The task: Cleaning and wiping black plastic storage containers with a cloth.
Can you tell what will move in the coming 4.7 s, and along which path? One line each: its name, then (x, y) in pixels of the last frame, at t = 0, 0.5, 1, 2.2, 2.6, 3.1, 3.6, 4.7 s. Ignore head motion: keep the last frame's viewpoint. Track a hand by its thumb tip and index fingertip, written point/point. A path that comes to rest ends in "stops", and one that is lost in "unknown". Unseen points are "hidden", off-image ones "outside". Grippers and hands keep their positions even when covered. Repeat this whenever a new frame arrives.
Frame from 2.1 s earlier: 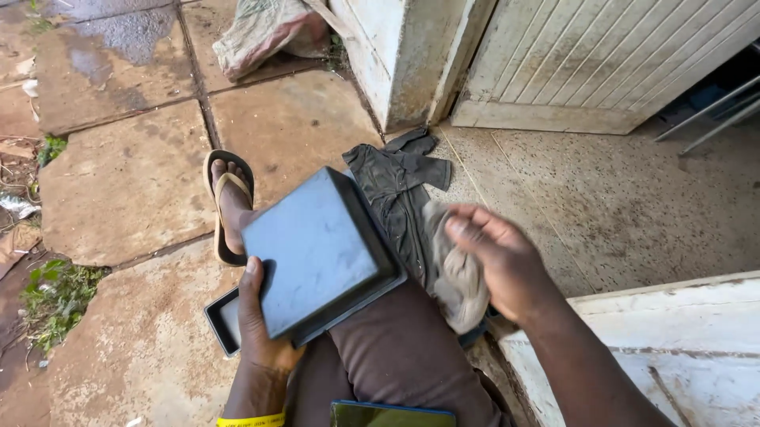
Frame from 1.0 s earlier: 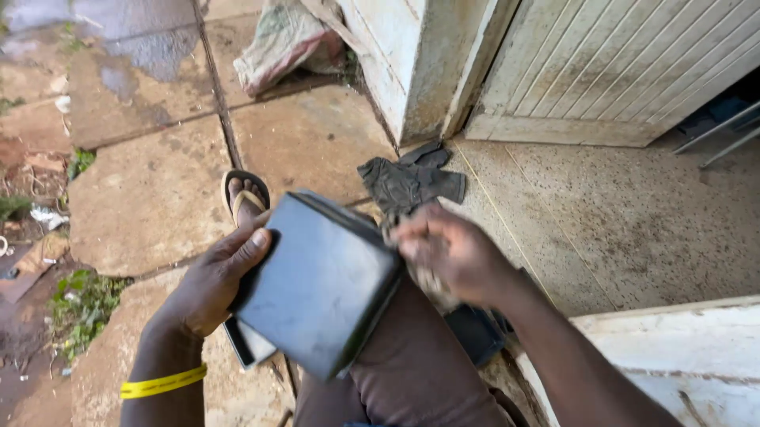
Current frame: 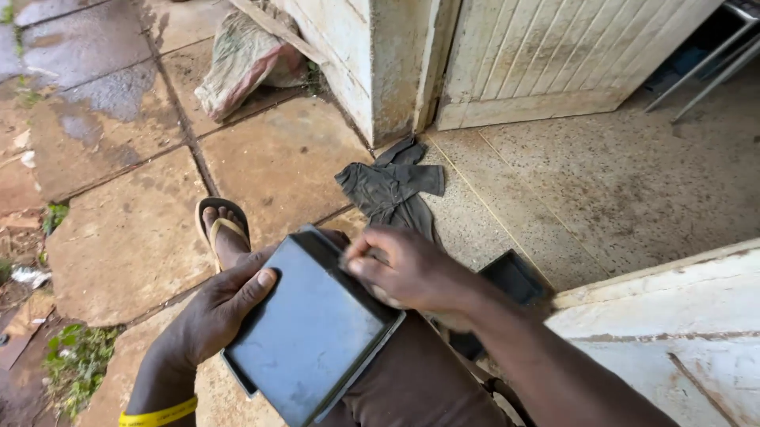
large square black plastic container: (313, 325) (314, 325) (324, 330) (307, 336) (266, 317) (300, 308) (359, 280) (338, 311)
beige-grey wiping cloth: (445, 316) (346, 255) (428, 294) (404, 300) (431, 275) (425, 224) (454, 272) (494, 253)
left hand: (274, 272)/(292, 248) (268, 280)/(282, 249) (281, 277)/(295, 253) (154, 319)/(224, 307) (264, 409)/(215, 358) (358, 371)/(299, 362) (432, 374)/(415, 362) (277, 316)/(241, 254)
right hand: (357, 261)/(358, 264) (355, 266)/(360, 270) (358, 254)/(363, 254) (373, 341)/(377, 284) (423, 264)/(408, 237) (331, 257)/(326, 236) (423, 258)/(421, 233) (521, 250)/(531, 198)

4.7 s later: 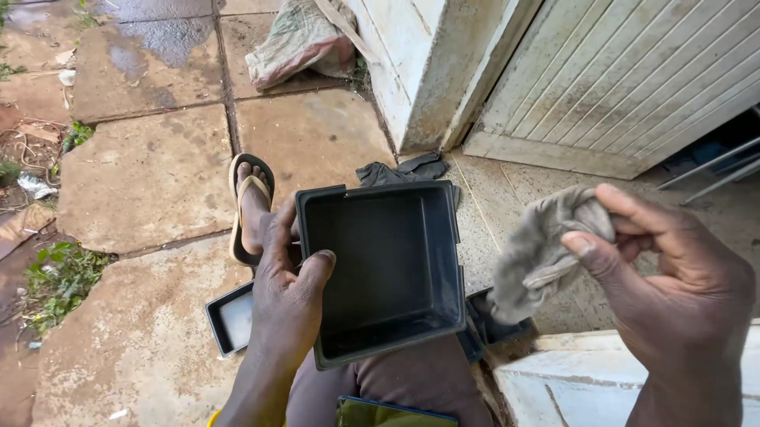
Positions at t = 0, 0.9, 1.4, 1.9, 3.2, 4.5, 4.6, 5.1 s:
large square black plastic container: (380, 270) (368, 276) (369, 282) (384, 275) (392, 274) (379, 268) (381, 268) (376, 276)
beige-grey wiping cloth: (546, 247) (442, 293) (432, 317) (443, 314) (463, 311) (435, 299) (432, 297) (444, 284)
left hand: (326, 259)/(304, 195) (322, 279)/(287, 208) (323, 303)/(284, 234) (336, 299)/(300, 240) (331, 281)/(309, 236) (321, 246)/(305, 233) (331, 248)/(319, 233) (391, 226)/(380, 203)
right hand: (573, 248)/(596, 204) (456, 350)/(430, 292) (423, 373)/(389, 314) (417, 379)/(387, 307) (367, 330)/(359, 317) (403, 378)/(394, 328) (393, 389)/(382, 336) (408, 371)/(395, 347)

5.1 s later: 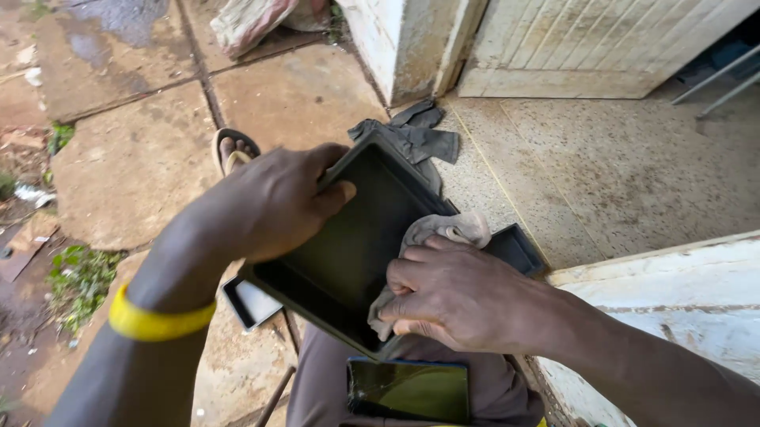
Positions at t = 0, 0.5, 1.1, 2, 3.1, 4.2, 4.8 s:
large square black plastic container: (354, 247) (353, 193) (415, 219) (400, 202) (418, 198) (412, 208) (375, 208)
beige-grey wiping cloth: (430, 243) (542, 278) (507, 281) (458, 284) (440, 303) (433, 300) (429, 316)
left hand: (361, 191)/(348, 166) (289, 246)/(216, 127) (365, 264)/(305, 212) (350, 265)/(279, 187) (387, 262)/(322, 189) (363, 268)/(365, 214) (332, 245)/(309, 212)
right hand: (401, 337)/(386, 315) (555, 244)/(550, 227) (414, 283)/(404, 261) (488, 306)/(468, 297) (428, 284)/(428, 264) (406, 248)/(414, 230) (384, 302)/(398, 306)

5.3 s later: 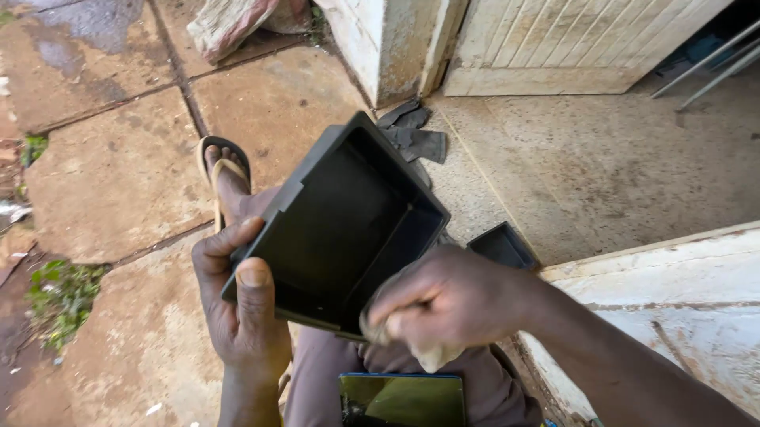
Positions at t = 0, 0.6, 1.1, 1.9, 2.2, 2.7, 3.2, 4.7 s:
large square black plastic container: (338, 231) (367, 247) (387, 249) (391, 257) (390, 244) (430, 251) (431, 248) (415, 260)
beige-grey wiping cloth: (422, 344) (460, 324) (408, 346) (461, 330) (462, 339) (463, 352) hidden (439, 183)
left hand: (250, 265)/(253, 233) (302, 287)/(284, 252) (345, 310)/(329, 239) (357, 319)/(348, 242) (361, 312)/(347, 235) (420, 310)/(397, 236) (420, 294)/(384, 238) (371, 275)/(336, 221)
right hand: (408, 324)/(387, 326) (434, 305)/(424, 284) (404, 379)/(407, 341) (435, 298)/(415, 297) (394, 335)/(387, 319) (416, 276)/(423, 260) (423, 319)/(428, 313) (379, 249)/(354, 235)

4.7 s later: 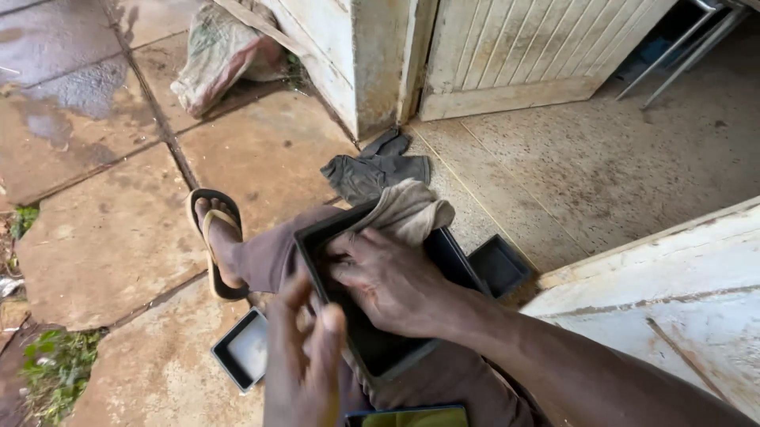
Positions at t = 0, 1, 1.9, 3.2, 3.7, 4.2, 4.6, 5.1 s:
large square black plastic container: (389, 291) (383, 302) (382, 306) (391, 308) (391, 309) (392, 300) (396, 304) (400, 313)
beige-grey wiping cloth: (404, 213) (393, 242) (384, 232) (410, 242) (415, 242) (413, 254) (414, 239) (458, 260)
left hand: (347, 311)/(311, 263) (281, 278)/(302, 242) (274, 283)/(295, 243) (283, 272)/(307, 236) (291, 273)/(306, 235) (299, 268)/(318, 237) (295, 271)/(314, 238) (319, 280)/(315, 249)
right hand: (355, 284)/(329, 273) (316, 268)/(305, 261) (315, 271)/(313, 263) (324, 288)/(316, 275) (328, 280)/(324, 277) (375, 337)/(363, 320) (336, 296)/(326, 261) (541, 184)/(517, 189)

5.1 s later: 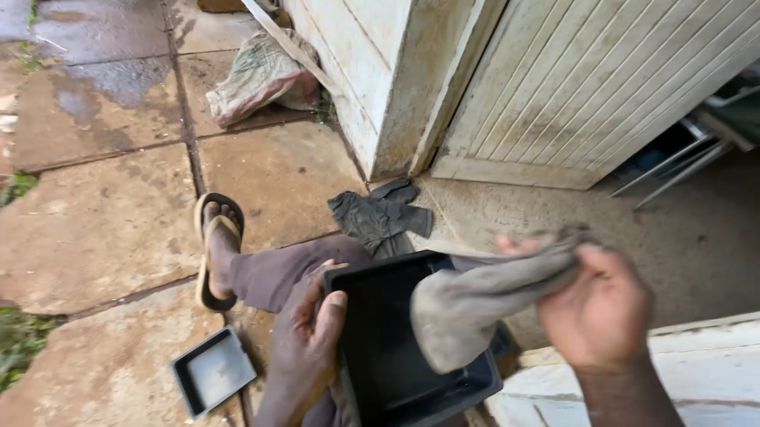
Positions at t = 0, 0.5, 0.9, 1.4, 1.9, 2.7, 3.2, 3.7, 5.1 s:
large square black plastic container: (410, 342) (321, 308) (335, 316) (346, 313) (347, 314) (346, 316) (349, 316) (355, 330) (332, 338)
beige-grey wiping cloth: (481, 299) (509, 309) (452, 323) (448, 323) (453, 332) (440, 312) (438, 279) (443, 291) (446, 335)
left hand: (335, 294)/(334, 262) (284, 237)/(295, 210) (328, 219)/(336, 202) (335, 221)/(340, 211) (337, 221)/(350, 197) (344, 234)/(340, 231) (352, 232)/(353, 219) (359, 234)/(356, 218) (302, 287)/(282, 225)
right hand: (575, 243)/(550, 243) (486, 265)/(481, 254) (438, 299)/(432, 296) (444, 300)/(433, 285) (433, 309)/(437, 300) (417, 293)/(426, 291) (376, 214)/(382, 216) (412, 276)/(422, 276) (420, 277)/(415, 278)

